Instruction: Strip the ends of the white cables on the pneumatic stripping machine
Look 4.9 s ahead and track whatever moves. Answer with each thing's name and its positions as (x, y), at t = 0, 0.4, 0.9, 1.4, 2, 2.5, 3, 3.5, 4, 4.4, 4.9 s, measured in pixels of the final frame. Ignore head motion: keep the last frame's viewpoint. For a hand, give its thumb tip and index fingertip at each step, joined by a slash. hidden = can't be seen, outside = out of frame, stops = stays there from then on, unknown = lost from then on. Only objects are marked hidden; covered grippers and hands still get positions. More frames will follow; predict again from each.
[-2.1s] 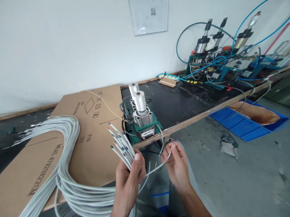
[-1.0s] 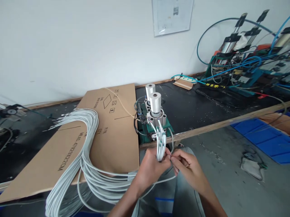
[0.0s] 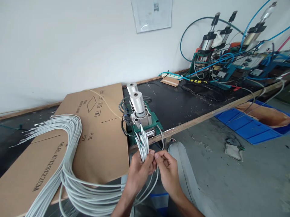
bundle of white cables: (144, 148) (141, 147) (104, 171) (104, 168) (112, 165) (132, 156) (144, 154) (138, 152) (144, 154) (149, 153) (161, 157)
single white cable: (156, 180) (155, 175) (153, 164) (149, 161) (149, 163) (153, 178) hidden hidden hidden hidden hidden
single white cable: hidden hidden hidden hidden hidden hidden hidden (150, 184) (155, 186) (158, 190) (160, 199)
left hand: (157, 149)/(152, 161) (152, 148)/(148, 158) (131, 159)/(126, 160) (128, 158)/(127, 158) (132, 159)/(131, 159) (139, 164)/(142, 164) (150, 161)/(152, 157) (148, 156)/(147, 157) (152, 164)/(150, 168) (154, 167)/(152, 172) (156, 174)/(154, 177)
right hand: (156, 153)/(155, 163) (159, 161)/(153, 159) (158, 149)/(153, 142) (153, 142)/(147, 137) (153, 142)/(148, 139) (160, 163)/(154, 159) (150, 153)/(147, 153) (150, 162)/(149, 168) (156, 165)/(156, 173) (158, 166)/(160, 177) (162, 174)/(162, 183)

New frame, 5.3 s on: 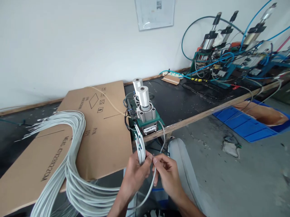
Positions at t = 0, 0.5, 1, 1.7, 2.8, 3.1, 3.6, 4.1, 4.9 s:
bundle of white cables: (141, 149) (141, 147) (137, 141) (116, 141) (126, 141) (130, 143) (142, 146) (137, 145) (158, 152)
single white cable: (152, 184) (151, 181) (151, 174) (150, 156) (152, 162) (156, 170) (156, 170) hidden hidden
single white cable: hidden hidden hidden hidden hidden hidden hidden (154, 163) (160, 185)
left hand: (154, 153)/(150, 161) (154, 149)/(151, 155) (148, 141)/(145, 146) (129, 137)/(130, 138) (134, 144)/(137, 145) (137, 148)/(140, 152) (149, 152)/(147, 154) (146, 150)/(147, 155) (154, 163)/(152, 168)
right hand: (153, 158)/(153, 169) (153, 156)/(153, 167) (157, 163)/(151, 160) (156, 140)/(152, 136) (157, 151)/(152, 145) (161, 163)/(156, 156) (170, 172)/(165, 164) (159, 148)/(157, 152) (162, 164)/(166, 175)

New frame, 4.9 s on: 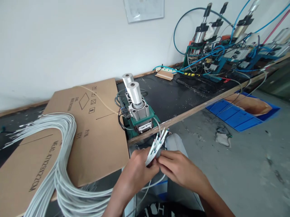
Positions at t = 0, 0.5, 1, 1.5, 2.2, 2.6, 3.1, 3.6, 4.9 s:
bundle of white cables: (155, 149) (137, 150) (136, 149) (134, 148) (115, 143) (113, 141) (116, 142) (120, 141) (135, 151)
single white cable: (157, 182) (149, 180) (147, 180) (146, 180) (150, 163) (145, 153) (145, 154) (147, 156) hidden
left hand: (151, 160)/(149, 166) (148, 150)/(147, 160) (147, 149)/(146, 153) (146, 149)/(142, 160) (128, 140)/(129, 139) (125, 140)/(126, 138) (127, 140)/(128, 139) (129, 143)/(130, 142) (146, 149)/(146, 154)
right hand: (158, 161)/(163, 171) (150, 155)/(150, 165) (148, 155)/(148, 164) (148, 155)/(147, 164) (154, 151)/(148, 146) (150, 138)/(145, 133) (150, 138)/(144, 133) (150, 142)/(145, 138) (150, 158)/(151, 167)

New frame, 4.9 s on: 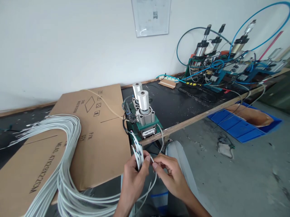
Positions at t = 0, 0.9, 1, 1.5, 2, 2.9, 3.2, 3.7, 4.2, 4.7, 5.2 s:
bundle of white cables: (139, 156) (155, 158) (156, 157) (142, 154) (141, 155) (117, 149) (118, 150) (117, 153) (126, 150) (147, 155) (140, 155)
single white cable: (154, 182) (162, 191) (161, 192) (152, 187) (150, 187) (152, 160) (150, 159) (149, 160) (151, 161) hidden hidden
left hand: (150, 154)/(149, 159) (155, 164)/(155, 172) (155, 164)/(155, 173) (153, 155)/(151, 166) (154, 155)/(152, 164) (128, 144)/(130, 148) (129, 145)/(131, 150) (129, 150)/(132, 154) (134, 153)/(137, 156) (153, 159)/(153, 162) (151, 156)/(150, 160)
right hand: (153, 163)/(154, 173) (159, 168)/(167, 179) (158, 168)/(165, 180) (154, 163)/(152, 173) (152, 162)/(149, 172) (156, 146)/(152, 141) (153, 144)/(149, 139) (153, 144)/(149, 140) (155, 151)/(150, 146) (155, 156)/(152, 156) (150, 161)/(151, 171)

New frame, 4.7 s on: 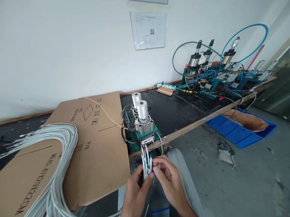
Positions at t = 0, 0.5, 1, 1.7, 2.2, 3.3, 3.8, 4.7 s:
bundle of white cables: (147, 165) (140, 166) (152, 167) (138, 166) (136, 168) (136, 162) (124, 162) (127, 162)
single white cable: hidden (153, 196) (158, 202) (151, 205) (150, 206) (151, 198) (151, 174) (148, 169)
left hand: (154, 170)/(153, 174) (152, 167)/(150, 171) (153, 178)/(153, 183) (150, 167)/(148, 176) (150, 167)/(146, 176) (148, 161)/(145, 171) (135, 158)/(136, 165) (136, 160)/(139, 166)
right hand: (155, 167)/(152, 167) (150, 173)/(151, 183) (157, 177)/(161, 189) (150, 174)/(150, 189) (149, 174)/(147, 187) (155, 182)/(146, 180) (154, 157)/(151, 152) (151, 152)/(147, 147)

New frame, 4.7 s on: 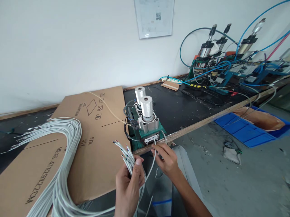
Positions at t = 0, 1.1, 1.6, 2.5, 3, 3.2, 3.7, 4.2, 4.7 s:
bundle of white cables: (130, 160) (130, 161) (134, 163) (141, 168) (141, 170) (144, 170) (145, 166) (141, 166) (141, 166)
single white cable: (151, 168) (151, 167) (157, 181) hidden hidden hidden hidden hidden hidden
single white cable: hidden hidden hidden (157, 200) (158, 202) (158, 202) (159, 209) (154, 209) (155, 208)
left hand: (139, 159)/(142, 164) (140, 160)/(144, 165) (144, 166)/(145, 165) (152, 168)/(151, 172) (153, 172)/(154, 176) (153, 173)/(154, 181) (155, 168)/(155, 177) (151, 167)/(150, 178) (150, 168)/(150, 177)
right hand: (154, 150)/(151, 145) (154, 148)/(150, 145) (162, 166)/(155, 162) (154, 178)/(156, 192) (156, 177)/(158, 190) (157, 178)/(161, 191) (157, 177)/(159, 192) (152, 176)/(153, 190) (153, 174)/(153, 187)

